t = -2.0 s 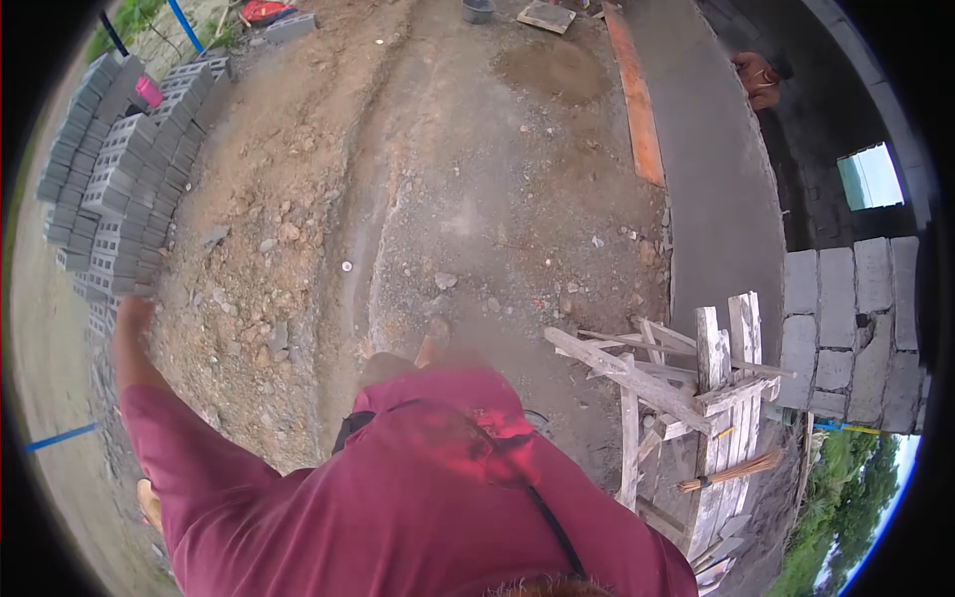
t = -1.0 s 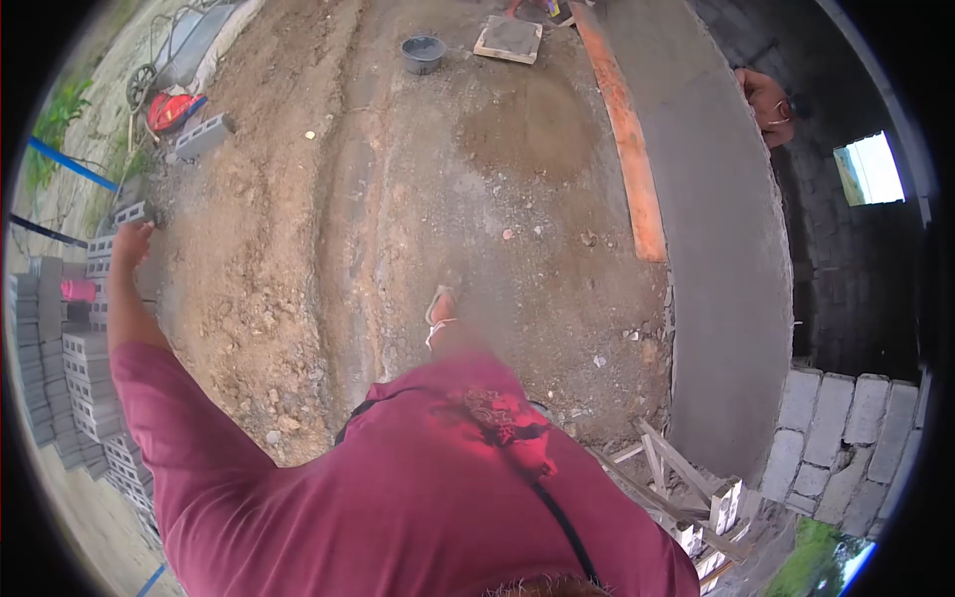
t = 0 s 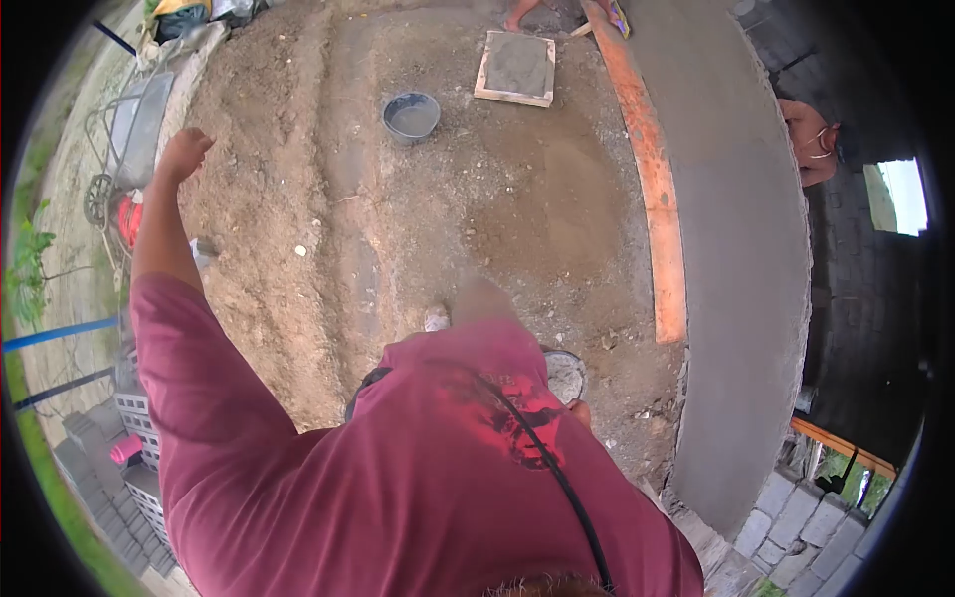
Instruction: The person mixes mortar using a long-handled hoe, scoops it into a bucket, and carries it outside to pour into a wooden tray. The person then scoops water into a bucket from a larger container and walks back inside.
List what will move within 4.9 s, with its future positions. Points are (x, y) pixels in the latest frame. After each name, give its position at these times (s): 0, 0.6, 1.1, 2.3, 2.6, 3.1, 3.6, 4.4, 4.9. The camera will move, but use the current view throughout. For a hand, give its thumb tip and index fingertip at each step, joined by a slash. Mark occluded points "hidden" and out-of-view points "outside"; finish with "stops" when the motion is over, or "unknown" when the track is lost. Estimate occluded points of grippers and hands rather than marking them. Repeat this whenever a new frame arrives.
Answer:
black mortar bucket with wire handle: (561, 378) (557, 238) (535, 160) (577, 72) (553, 20) outside (518, 39) (532, 45) (557, 21)
left hand: (207, 137)/(198, 149) (230, 32)/(220, 43) outside outside outside outside/(520, 5) (503, 32)/(509, 45) (524, 25)/(518, 36) outside/(550, 9)
right hand: (567, 405)/(571, 406) (559, 263)/(561, 263) (535, 180)/(540, 179) (573, 73)/(571, 74) (552, 23)/(552, 24) outside (537, 35)/(539, 41) (554, 56)/(550, 63) (579, 42)/(574, 42)

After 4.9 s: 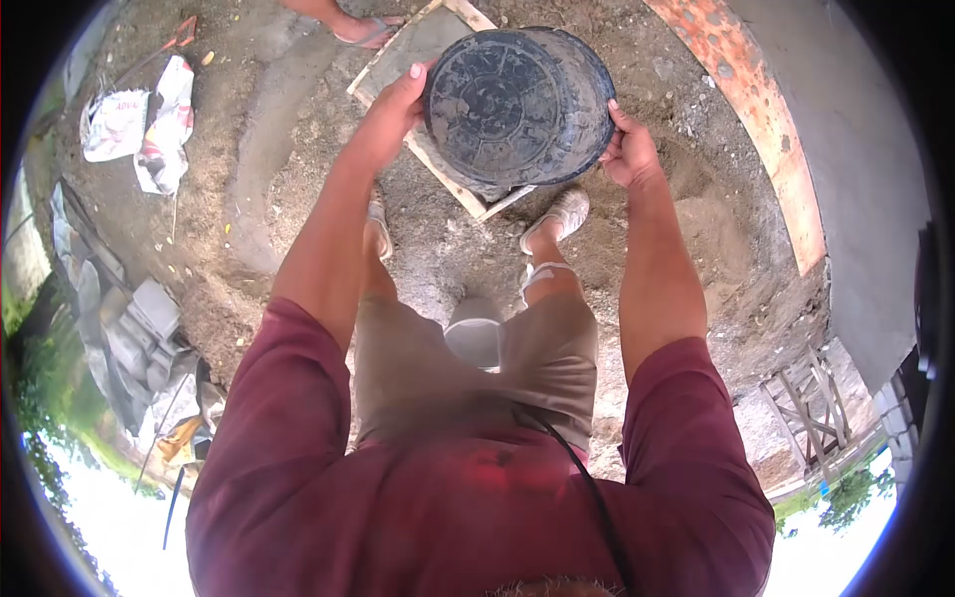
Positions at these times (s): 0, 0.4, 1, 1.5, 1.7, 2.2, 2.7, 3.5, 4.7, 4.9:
black mortar bucket with wire handle: (516, 107) (568, 271) (599, 494) (483, 489) (502, 489) (444, 494) (463, 502) (508, 465) (501, 475) (508, 475)
left hand: (422, 64)/(445, 70) (321, 194)/(361, 140) (166, 320)/(163, 311) (209, 414)/(201, 385) (198, 384)/(194, 363) (181, 357)/(179, 327) (169, 356)/(164, 341) (224, 428)/(218, 413) stops
right hand: (614, 106)/(600, 112) (730, 395)/(707, 401) (580, 503)/(577, 511) (513, 491)/(505, 497) (514, 503)/(506, 507) (461, 515)/(450, 520) (476, 505)/(465, 511) (517, 480)/(516, 480) (506, 481)/(503, 479) (509, 478)/(506, 477)

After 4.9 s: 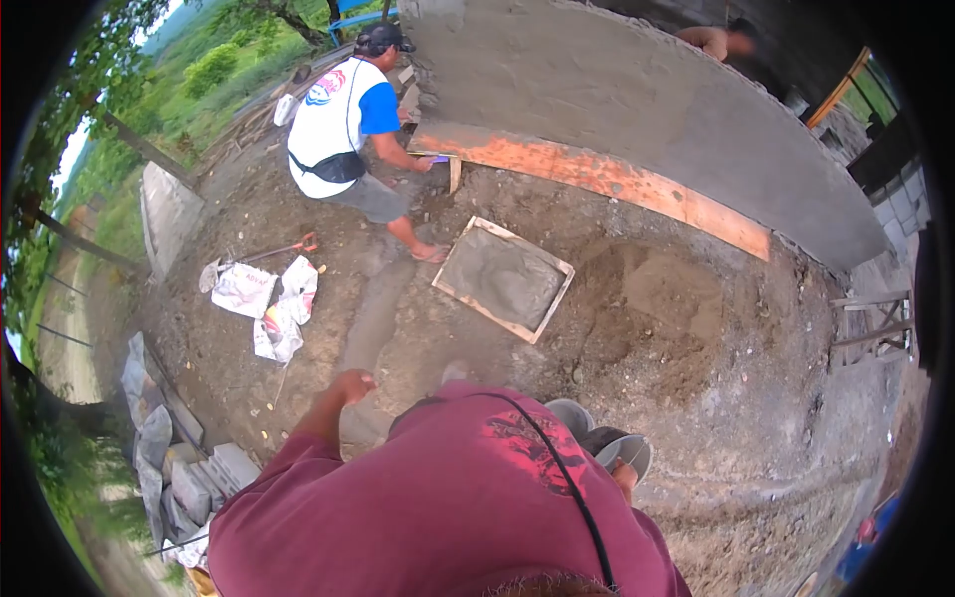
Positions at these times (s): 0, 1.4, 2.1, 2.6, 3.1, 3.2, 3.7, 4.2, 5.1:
black mortar bucket with wire handle: (618, 454) (605, 450) (613, 446) (608, 440) (622, 440) (629, 432) (601, 444) (605, 463) (612, 432)
left hand: (376, 386)/(369, 384) (377, 383)/(369, 380) (382, 387)/(377, 385) (382, 382)/(376, 383) (383, 376)/(375, 374) (384, 373)/(376, 366) (383, 360)/(379, 353) (378, 375)/(378, 372) (378, 377)/(372, 377)
right hand: (619, 455)/(617, 459) (618, 456)/(615, 461) (618, 452)/(614, 457) (613, 451)/(612, 456) (608, 450)/(616, 443) (610, 446)/(617, 438) (594, 464)/(602, 451) (598, 458)/(601, 460) (617, 438)/(616, 445)

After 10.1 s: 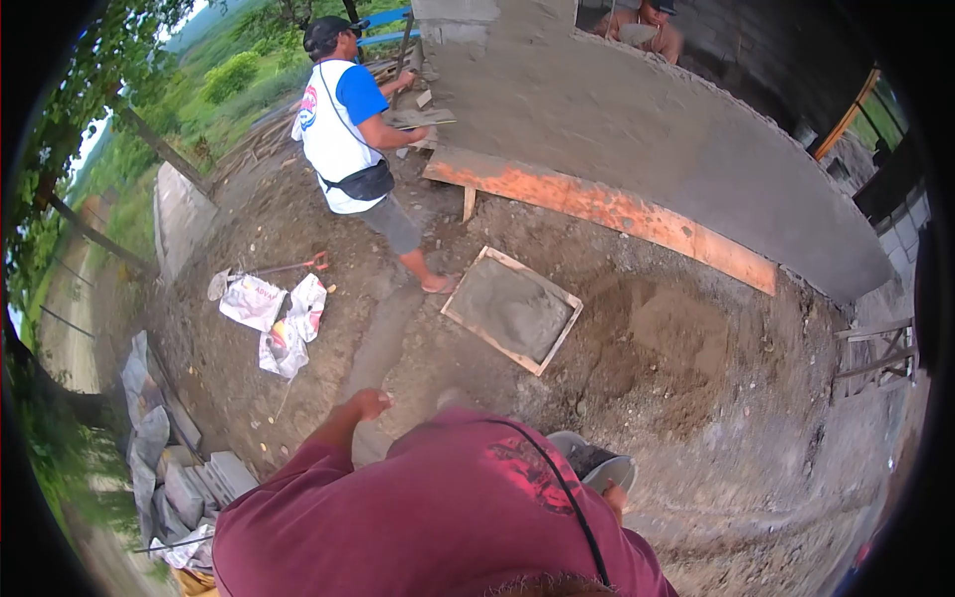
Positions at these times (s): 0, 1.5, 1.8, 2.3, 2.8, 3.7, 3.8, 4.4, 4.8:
black mortar bucket with wire handle: (601, 470) (524, 331) (501, 332) (458, 274) (441, 319) (357, 352) (355, 350) (350, 306) (365, 371)
left hand: (393, 403)/(387, 405) (311, 395)/(312, 403) (296, 405)/(299, 414) (286, 405)/(288, 410) (260, 364)/(262, 371) (230, 329)/(231, 335) (232, 339)/(234, 345) (222, 332)/(224, 338) (233, 316)/(234, 321)
right hand: (611, 474)/(608, 477) (551, 333)/(554, 339) (528, 324)/(528, 325) (477, 276)/(480, 278) (456, 307)/(458, 310) (373, 342)/(363, 349) (368, 344)/(358, 350) (363, 309)/(354, 316) (379, 384)/(372, 389)

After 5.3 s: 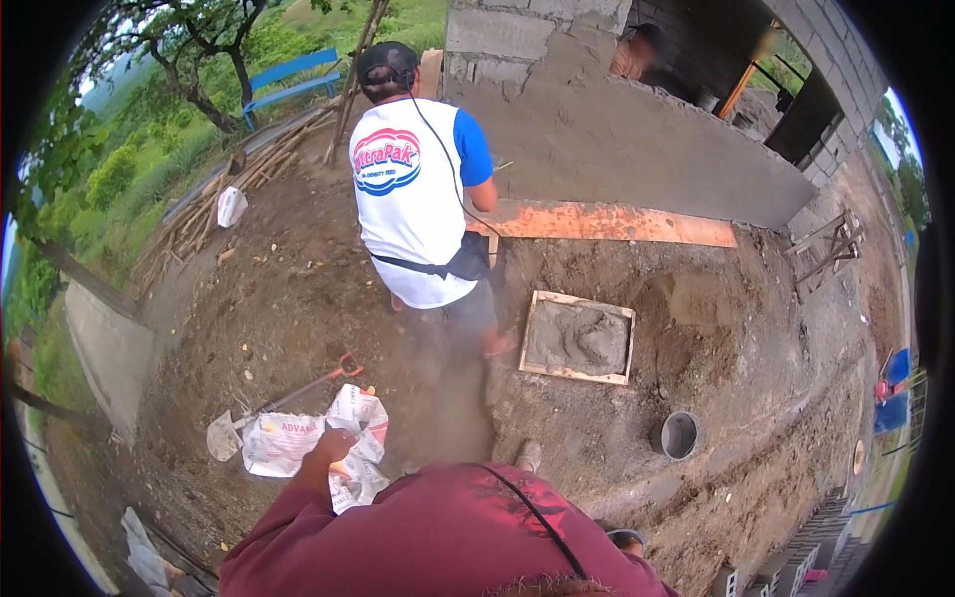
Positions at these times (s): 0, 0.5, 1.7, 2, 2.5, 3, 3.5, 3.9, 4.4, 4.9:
black mortar bucket with wire handle: (624, 540) (599, 533) (584, 420) (508, 363) (510, 407) (601, 452) (610, 500) (593, 563) (666, 530) (692, 515)
left hand: (357, 440)/(350, 443) (375, 437)/(368, 440) (333, 514)/(334, 518) (342, 528)/(345, 532) (312, 507)/(313, 509) (330, 482)/(330, 487) (339, 467)/(335, 472) (383, 424)/(375, 429) (544, 413)/(530, 412) (538, 399)/(524, 399)
right hand: (633, 535)/(626, 543) (622, 546)/(618, 551) (627, 394)/(627, 405) (550, 352)/(554, 358) (556, 387)/(561, 392) (634, 440)/(635, 450) (642, 513)/(639, 520) (619, 563)/(614, 569) (683, 544)/(679, 546) (712, 539)/(709, 541)

